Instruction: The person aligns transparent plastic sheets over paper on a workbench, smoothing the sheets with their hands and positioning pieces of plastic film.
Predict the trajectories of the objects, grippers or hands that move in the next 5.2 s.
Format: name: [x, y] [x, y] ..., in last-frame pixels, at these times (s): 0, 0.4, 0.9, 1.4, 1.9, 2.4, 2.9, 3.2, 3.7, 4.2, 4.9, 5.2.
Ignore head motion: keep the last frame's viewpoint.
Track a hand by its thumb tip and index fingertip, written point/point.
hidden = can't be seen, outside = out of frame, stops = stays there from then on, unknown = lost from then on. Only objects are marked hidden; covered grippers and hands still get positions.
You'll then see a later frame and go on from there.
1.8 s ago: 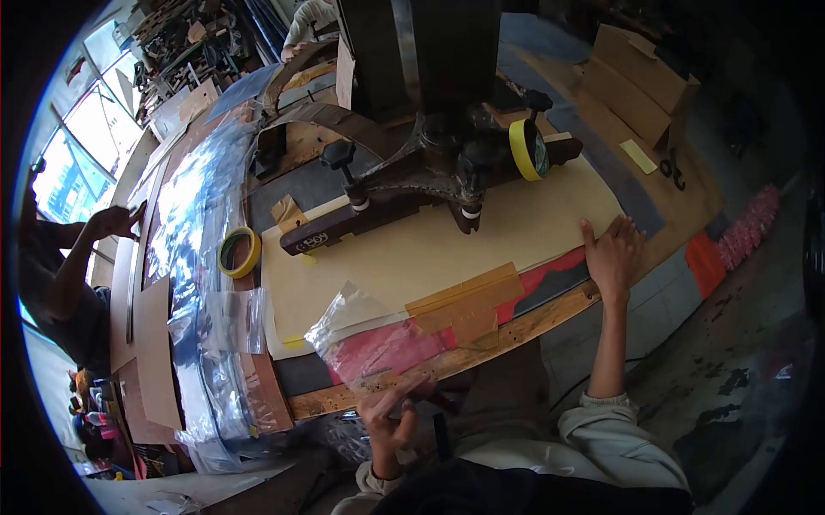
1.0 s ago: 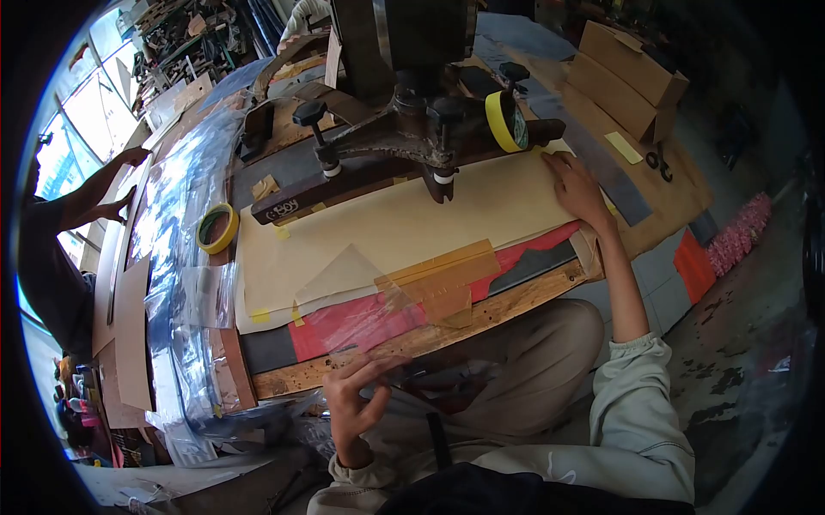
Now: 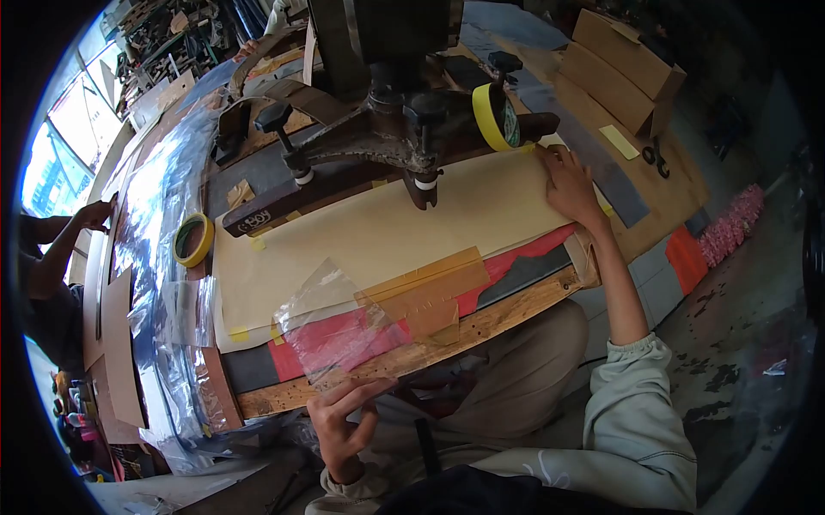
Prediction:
clear plastic sheet: [335, 324] [333, 321] [334, 331] [330, 341] [327, 344] [338, 340] [379, 330] [375, 343] [377, 351] [379, 350] [372, 347] [375, 340]
left hand: [367, 408]/[387, 378] [366, 409]/[386, 378] [369, 410]/[390, 382] [367, 411]/[386, 387] [367, 407]/[367, 374] [356, 396]/[349, 370] [389, 395]/[382, 366] [378, 398]/[372, 370] [404, 401]/[343, 358] [409, 401]/[350, 356] [378, 416]/[350, 368] [363, 325]/[355, 286]
right hand: [554, 180]/[541, 150] [553, 184]/[530, 155] [550, 184]/[537, 149] [548, 178]/[539, 146] [561, 193]/[537, 170] [559, 178]/[539, 151] [555, 171]/[541, 149] [513, 277]/[494, 254] [376, 311]/[368, 274] [375, 312]/[374, 282] [382, 316]/[381, 298] [383, 318]/[380, 277]

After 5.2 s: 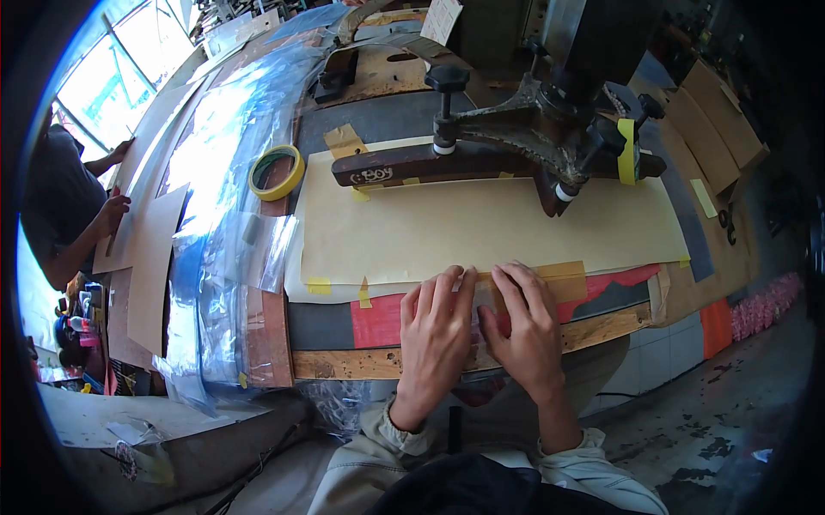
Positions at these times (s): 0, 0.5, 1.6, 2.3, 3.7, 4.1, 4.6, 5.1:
clear plastic sheet: [477, 330] [482, 335] [482, 334] [484, 339] [485, 344] [457, 312] [454, 274] [454, 268]
left hand: [467, 311]/[472, 270] [469, 317]/[474, 278] [472, 319]/[478, 304] [482, 324]/[471, 299] [498, 337]/[475, 271] [447, 310]/[426, 245] [444, 304]/[428, 248] [447, 290]/[433, 231]
right hand: [488, 309]/[500, 269] [493, 306]/[501, 282] [498, 313]/[497, 291] [499, 308]/[502, 302] [470, 371]/[505, 304] [423, 324]/[462, 238] [435, 307]/[465, 240] [444, 285]/[464, 228]

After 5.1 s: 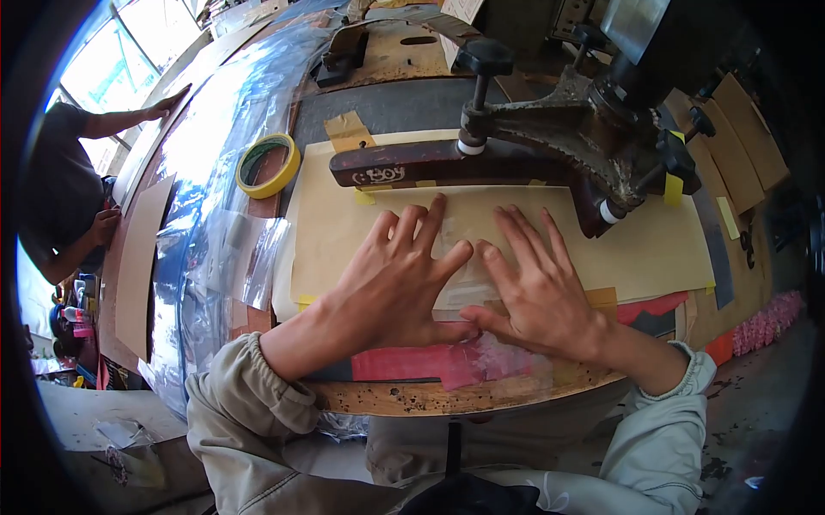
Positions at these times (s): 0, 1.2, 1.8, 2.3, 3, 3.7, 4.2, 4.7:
left hand: [464, 319]/[452, 248] [457, 308]/[465, 247] [454, 302]/[465, 240] [451, 289]/[464, 234] stops
right hand: [463, 315]/[488, 245] [481, 297]/[489, 237] [478, 292]/[490, 233] [477, 286]/[491, 229] unknown

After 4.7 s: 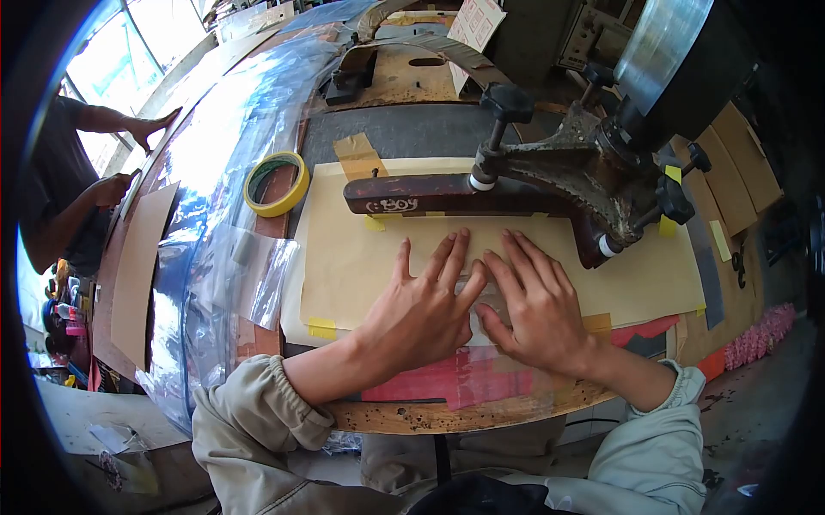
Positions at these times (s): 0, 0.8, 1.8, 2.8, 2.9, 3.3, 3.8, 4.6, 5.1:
clear plastic sheet: [482, 313] [494, 321] [499, 347] stops
left hand: [457, 312]/[474, 263] [474, 359]/[490, 297] [490, 436]/[552, 420] unknown
right hand: [485, 308]/[494, 256] [486, 308]/[498, 257] [480, 317]/[494, 306] stops

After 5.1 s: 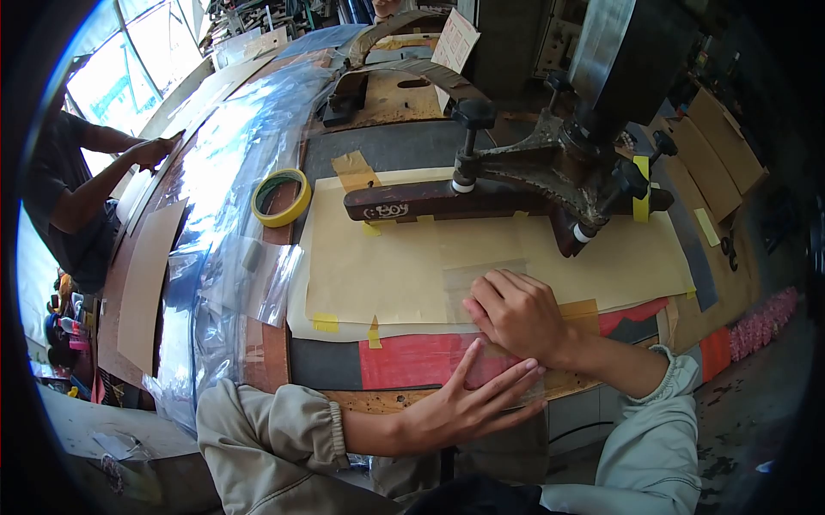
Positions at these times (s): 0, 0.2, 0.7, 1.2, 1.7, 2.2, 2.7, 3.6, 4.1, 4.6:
clear plastic sheet: [490, 331] [490, 331] [492, 333] [499, 354] [500, 390] [498, 385] [498, 386] [498, 345] [497, 342] [497, 339]
right hand: [471, 304]/[483, 295] [470, 304]/[483, 295] [482, 287]/[487, 266] [488, 290]/[489, 274] [495, 282]/[495, 243] [497, 280]/[489, 231] [498, 282]/[487, 230] [512, 298]/[495, 284] [502, 337]/[507, 304] [506, 330]/[508, 303]

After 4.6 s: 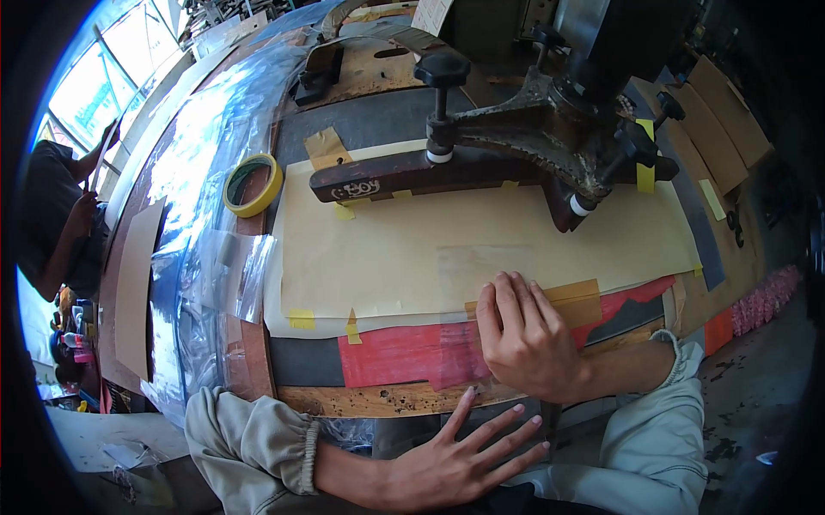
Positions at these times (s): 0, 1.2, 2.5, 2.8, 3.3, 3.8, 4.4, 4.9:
clear plastic sheet: [486, 327] [478, 308] [474, 299] stops
left hand: [496, 477]/[546, 446] [468, 408]/[549, 369] [480, 410]/[533, 356] [488, 413]/[533, 353] [490, 413]/[536, 353] unknown
right hand: [496, 317]/[498, 287] [484, 254]/[478, 230] [478, 248]/[473, 216] stops

